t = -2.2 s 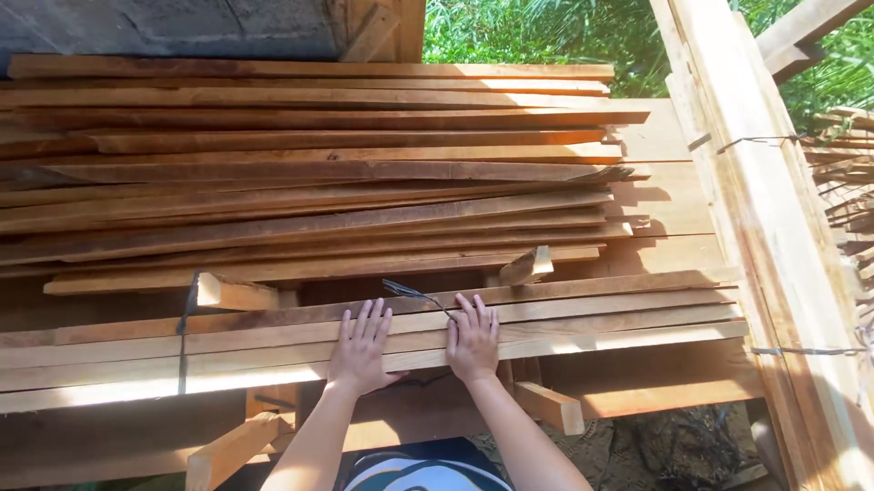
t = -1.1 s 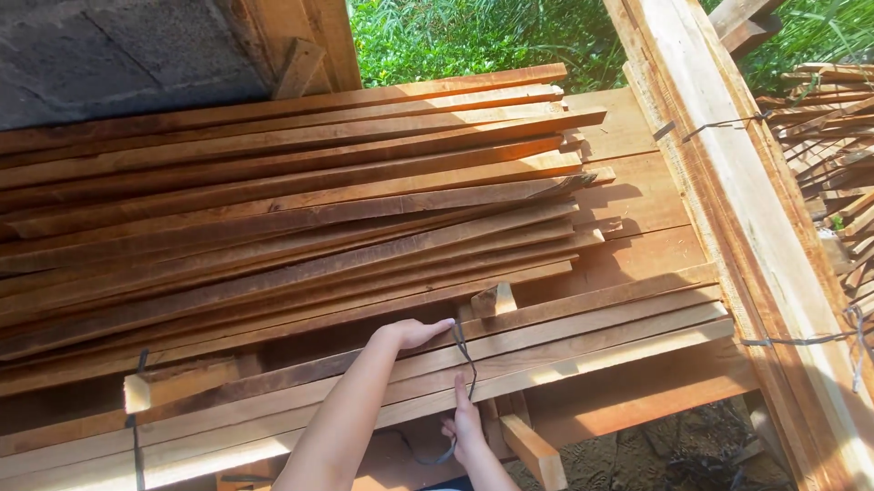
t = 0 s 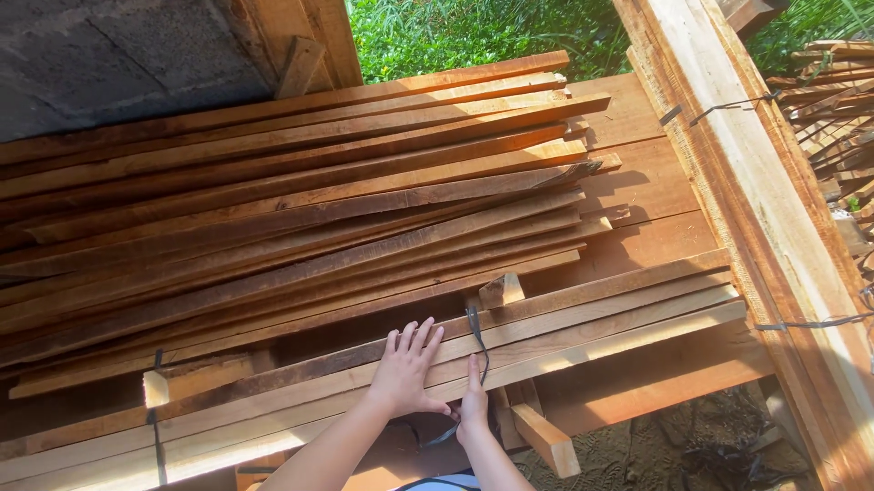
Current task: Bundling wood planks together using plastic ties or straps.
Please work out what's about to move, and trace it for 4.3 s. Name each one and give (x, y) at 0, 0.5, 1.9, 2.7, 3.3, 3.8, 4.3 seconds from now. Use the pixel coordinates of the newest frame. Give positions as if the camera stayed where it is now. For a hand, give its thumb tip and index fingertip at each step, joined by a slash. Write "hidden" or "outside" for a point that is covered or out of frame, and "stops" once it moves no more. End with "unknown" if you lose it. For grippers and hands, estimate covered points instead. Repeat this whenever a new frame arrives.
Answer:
black plastic strap: (483, 375) (486, 375) (445, 438) (462, 294) (444, 333) (448, 332) (462, 344)
left hand: (445, 410)/(438, 327) (446, 407)/(439, 330) (434, 322)/(418, 334) (456, 308)/(456, 315) (440, 337)/(447, 321) (442, 336)/(447, 320) (445, 325)/(450, 329)
right hand: (477, 359)/(452, 372) (480, 361)/(460, 373) (486, 386)/(461, 373) (476, 386)/(465, 388) (465, 400)/(460, 402) (470, 412)/(467, 430) (455, 275)/(453, 293)

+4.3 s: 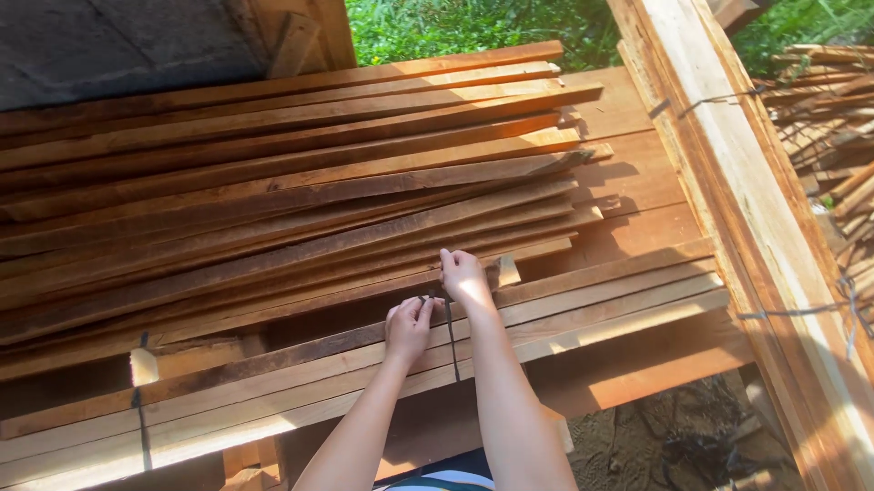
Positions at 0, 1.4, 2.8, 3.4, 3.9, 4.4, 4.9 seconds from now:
black plastic strap: (449, 321) (435, 298) (444, 303) (440, 295) (442, 299) (437, 301) (435, 293)
right hand: (442, 254)/(440, 272) (438, 320)/(433, 323) (431, 312)/(429, 316) (439, 303)/(430, 311) (446, 300)/(436, 307) (446, 301)/(435, 304) (434, 320)/(435, 296)

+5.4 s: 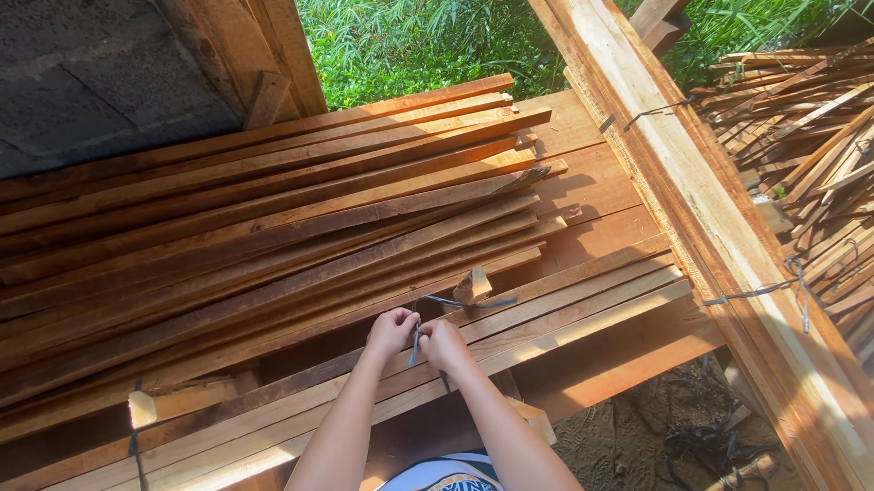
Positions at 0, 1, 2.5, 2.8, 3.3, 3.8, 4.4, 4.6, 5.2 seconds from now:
black plastic strap: (418, 327) (423, 321) (425, 328) (432, 325) (434, 317) (428, 330) stops
left hand: (416, 318)/(416, 322) (413, 301)/(421, 306) (413, 303)/(421, 313) (421, 299)/(429, 312) (419, 301)/(428, 315) (419, 296)/(427, 310) (423, 316)/(426, 328) (422, 311)/(428, 326) (417, 300)/(424, 315)
right hand: (425, 340)/(416, 340) (426, 349)/(428, 343) (428, 337)/(428, 324) (427, 330)/(424, 331) (428, 321)/(424, 340) (424, 344)/(424, 339) stops

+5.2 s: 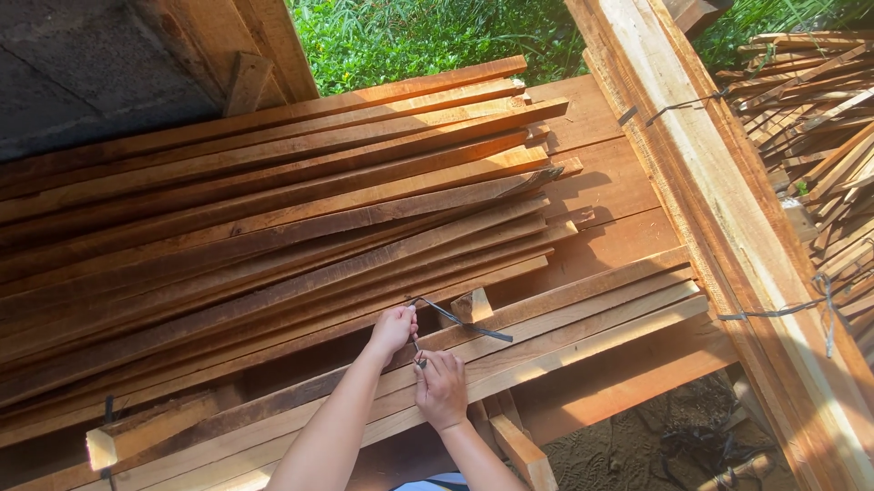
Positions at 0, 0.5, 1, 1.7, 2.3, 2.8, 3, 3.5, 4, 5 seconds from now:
black plastic strap: (417, 344) (425, 316) (416, 342) stops
left hand: (410, 308)/(416, 325) (410, 309)/(417, 326) (404, 307)/(412, 323) (412, 345)/(412, 347) (417, 347)/(416, 344) (415, 345)/(416, 342) (414, 348)/(415, 343) (413, 347)/(416, 342) (413, 348)/(414, 344) (407, 304)/(414, 321)
right hand: (416, 368)/(416, 357) (422, 321)/(413, 336) (418, 360)/(416, 355) (418, 359)/(418, 353) stops

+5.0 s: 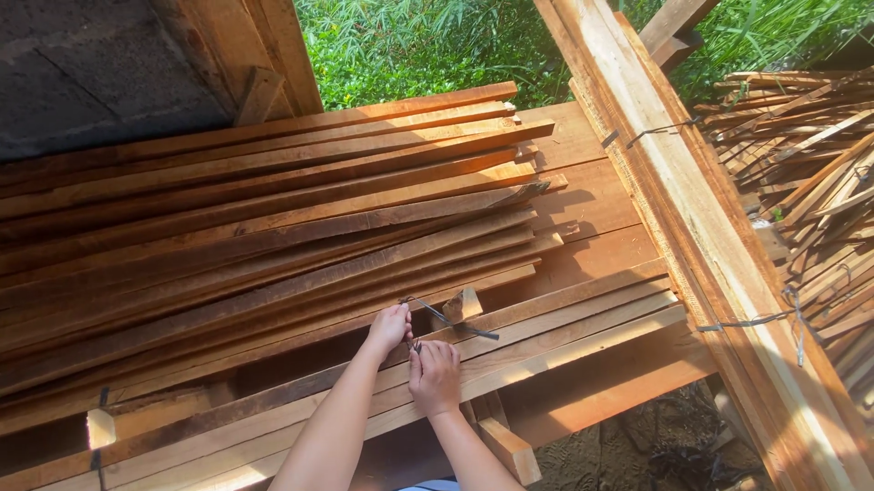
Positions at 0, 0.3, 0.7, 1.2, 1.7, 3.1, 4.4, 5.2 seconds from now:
left hand: (402, 306)/(409, 323) (398, 305)/(406, 319) (395, 306)/(404, 321) (390, 305)/(400, 321) (370, 303)/(385, 316) (396, 339)/(400, 337) (406, 333)/(409, 332) (401, 326)/(402, 327)
right hand: (412, 354)/(415, 348) (418, 347)/(415, 351) (411, 347)/(406, 358) (406, 364)/(404, 367) (409, 325)/(417, 322) (413, 325)/(405, 329) (416, 338)/(415, 343) (419, 351)/(423, 354)

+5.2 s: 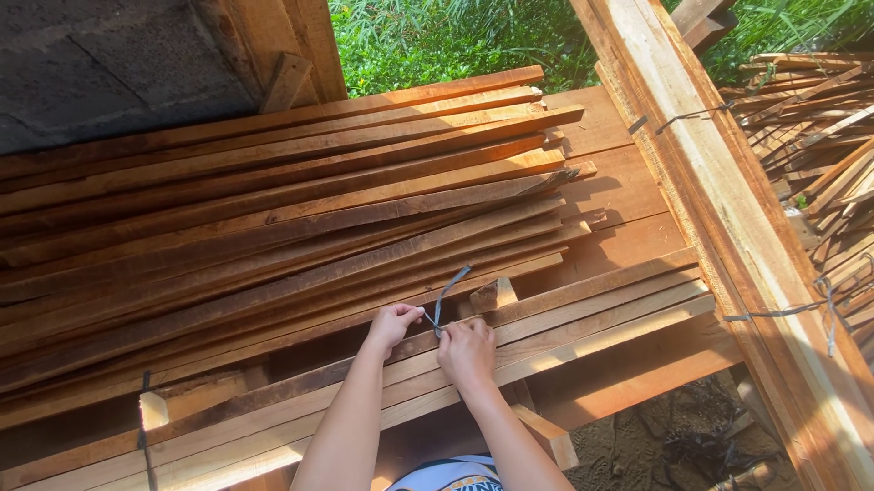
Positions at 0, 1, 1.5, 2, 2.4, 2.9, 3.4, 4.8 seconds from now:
left hand: (422, 312)/(422, 312) (429, 318)/(427, 319) (441, 321)/(435, 320) (440, 327)/(436, 327) (436, 320)/(432, 319) (431, 327)/(428, 323) (389, 419)/(341, 366) (362, 427)/(317, 363)
right hand: (442, 335)/(446, 338) (435, 305)/(434, 310) (427, 293)/(424, 305) (424, 295)/(428, 313) (425, 296)/(429, 304) (433, 283)/(432, 280) (411, 385)/(436, 340) (418, 401)/(430, 362)

